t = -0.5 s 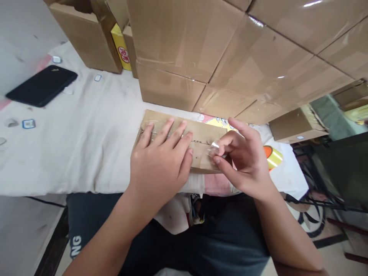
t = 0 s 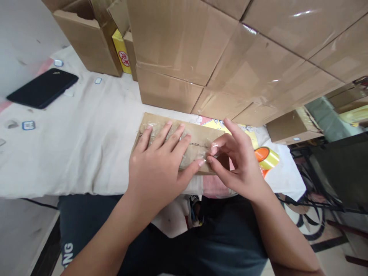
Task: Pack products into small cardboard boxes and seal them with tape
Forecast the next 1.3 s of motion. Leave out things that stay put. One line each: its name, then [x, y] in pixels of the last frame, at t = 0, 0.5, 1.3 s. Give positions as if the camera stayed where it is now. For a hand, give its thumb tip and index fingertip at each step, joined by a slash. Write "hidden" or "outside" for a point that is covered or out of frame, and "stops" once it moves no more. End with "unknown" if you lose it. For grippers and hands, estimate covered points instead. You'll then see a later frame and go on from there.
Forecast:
clear tape strip: [194, 151] [194, 149] [194, 142]
left hand: [195, 157]/[194, 138] [195, 157]/[193, 138] [193, 159]/[202, 147]
right hand: [212, 160]/[223, 120] [215, 146]/[233, 104] [210, 138]/[218, 118]

